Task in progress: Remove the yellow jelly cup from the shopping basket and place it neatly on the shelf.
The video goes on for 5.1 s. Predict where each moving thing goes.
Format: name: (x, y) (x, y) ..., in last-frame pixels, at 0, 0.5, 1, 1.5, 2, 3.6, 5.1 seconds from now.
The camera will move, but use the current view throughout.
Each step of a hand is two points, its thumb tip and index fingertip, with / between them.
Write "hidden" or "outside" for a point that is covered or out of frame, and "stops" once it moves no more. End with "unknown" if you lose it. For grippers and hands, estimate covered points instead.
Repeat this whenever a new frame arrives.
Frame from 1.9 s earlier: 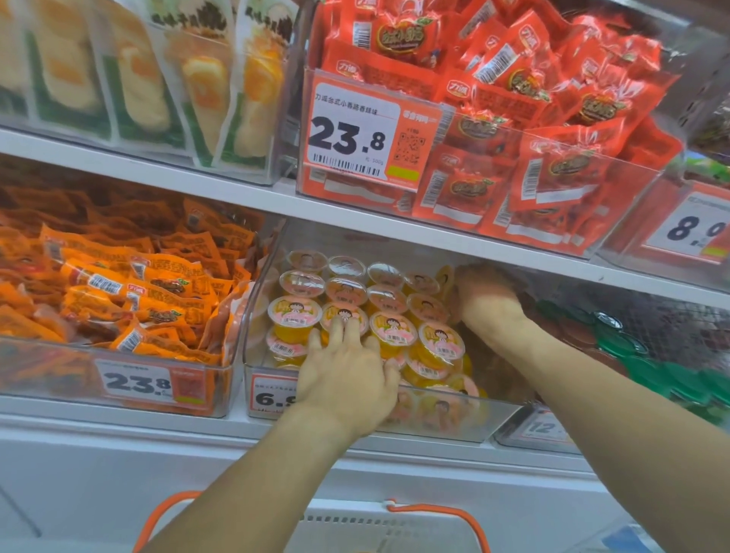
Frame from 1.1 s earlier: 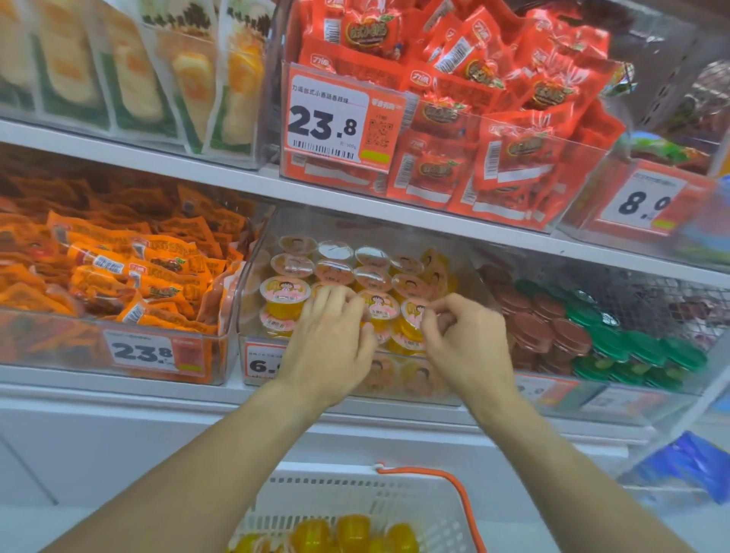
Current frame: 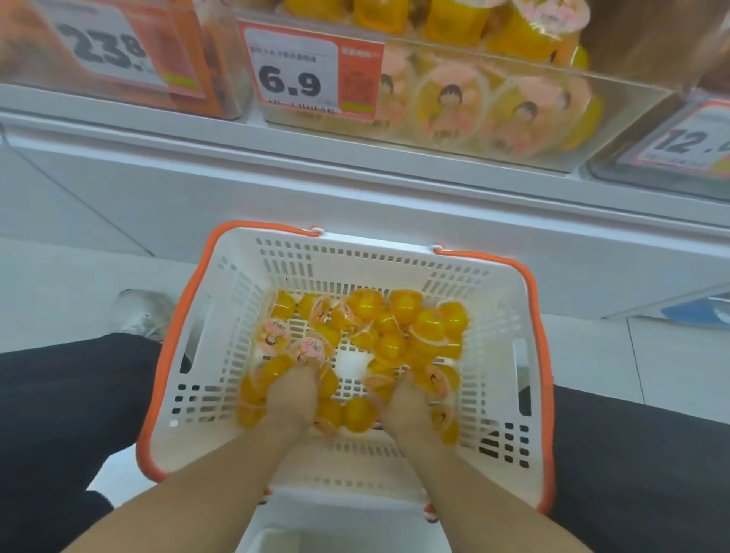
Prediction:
yellow jelly cup: hidden (386, 378) (434, 245) outside outside outside hidden
yellow jelly cup: hidden (326, 345) (331, 280) (441, 150) (499, 69) hidden outside
left hand: (306, 375)/(313, 378) (309, 342)/(305, 347) (349, 238)/(369, 243) (526, 7)/(540, 23) outside outside outside
right hand: (371, 389)/(403, 375) (378, 379)/(382, 362) (461, 207)/(407, 217) outside outside outside outside

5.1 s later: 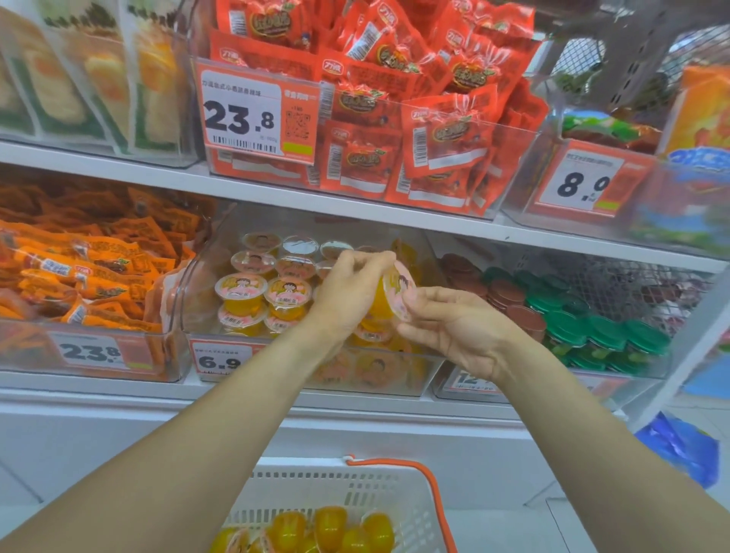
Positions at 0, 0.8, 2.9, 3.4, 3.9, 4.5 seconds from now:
yellow jelly cup: (390, 293) (409, 328) (418, 330) stops
yellow jelly cup: hidden hidden hidden hidden (256, 458) (218, 436)
left hand: (394, 252)/(386, 267) (388, 329)/(394, 322) unknown
right hand: (402, 299)/(399, 302) (422, 313)/(428, 313) unknown

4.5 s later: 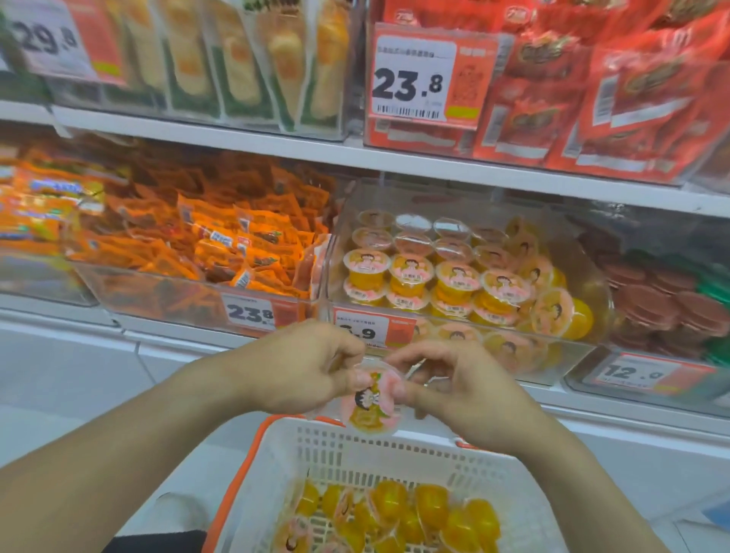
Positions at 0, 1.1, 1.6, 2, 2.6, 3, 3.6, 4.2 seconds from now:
yellow jelly cup: (372, 399) (368, 271) (362, 283) stops
yellow jelly cup: hidden hidden (321, 319) (322, 311) (319, 304) (347, 321) (411, 282) (412, 292)
left hand: (375, 373)/(336, 374) (327, 297)/(334, 313) (318, 280)/(329, 297) (317, 274)/(334, 289) (312, 267)/(335, 279) (353, 298)/(345, 273) (378, 327)/(380, 286) (373, 331)/(372, 300)
right hand: (386, 385)/(381, 369) (370, 248)/(383, 251) (355, 263)/(369, 264) (371, 268)/(379, 272) (381, 266)/(385, 275) (355, 315)/(340, 285) (416, 262)/(413, 250) (422, 274)/(431, 265)

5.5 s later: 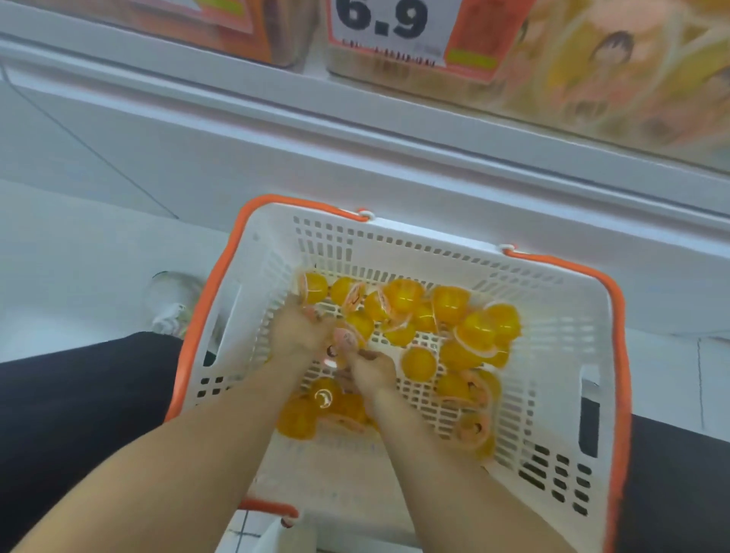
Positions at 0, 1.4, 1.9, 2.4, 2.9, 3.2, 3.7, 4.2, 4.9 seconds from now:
yellow jelly cup: (341, 345) outside outside outside outside stops
yellow jelly cup: hidden (436, 71) outside outside outside outside outside outside outside
left hand: (328, 316)/(304, 303) outside unknown

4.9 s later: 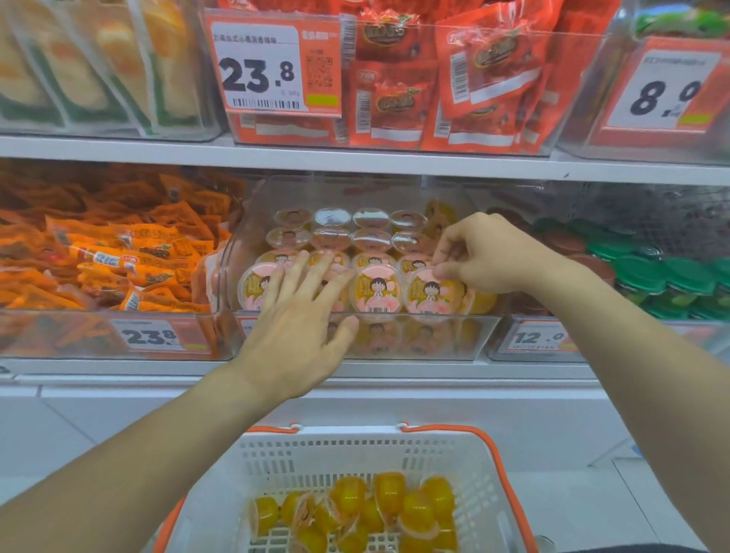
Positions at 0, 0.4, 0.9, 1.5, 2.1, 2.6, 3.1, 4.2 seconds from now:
yellow jelly cup: hidden hidden outside outside outside (367, 450) (336, 329) (295, 208)
yellow jelly cup: hidden hidden outside outside outside (321, 509) (283, 401) (235, 337)
left hand: (353, 314)/(354, 265) (351, 308)/(350, 277) (327, 548)/(312, 547) outside outside (336, 445)/(346, 480) (318, 329)/(320, 361) (264, 296)/(285, 315)
right hand: (432, 271)/(437, 268) (427, 268)/(436, 262) outside outside outside (366, 425)/(361, 461) (363, 309)/(326, 334) (297, 188)/(297, 205)

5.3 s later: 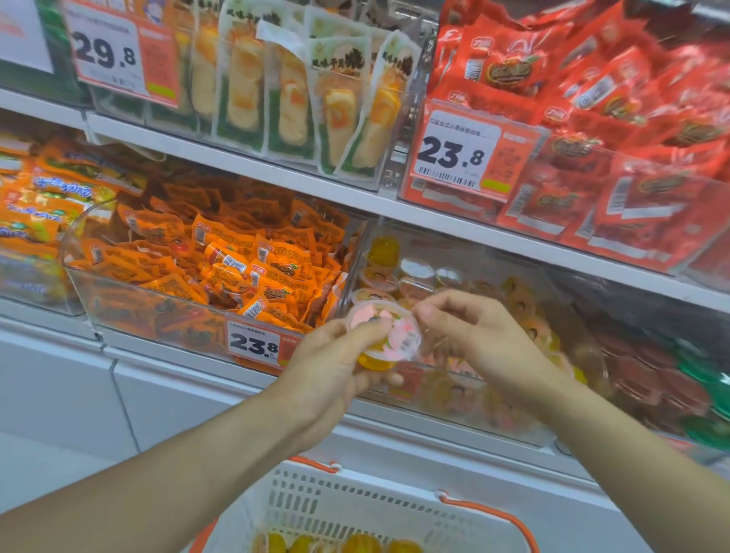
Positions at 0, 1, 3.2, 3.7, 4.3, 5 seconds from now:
yellow jelly cup: (383, 334) (404, 275) hidden (384, 271) stops
yellow jelly cup: hidden hidden outside outside (496, 462) (463, 332)
yellow jelly cup: hidden hidden outside outside (462, 531) (395, 400)
left hand: (386, 325)/(389, 322) (382, 358)/(386, 316) outside (310, 543)/(321, 540) (458, 452)/(423, 491) (402, 344)/(412, 355)
right hand: (418, 314)/(415, 326) (399, 260)/(419, 280) outside outside (486, 442)/(448, 432) (463, 342)/(437, 312)

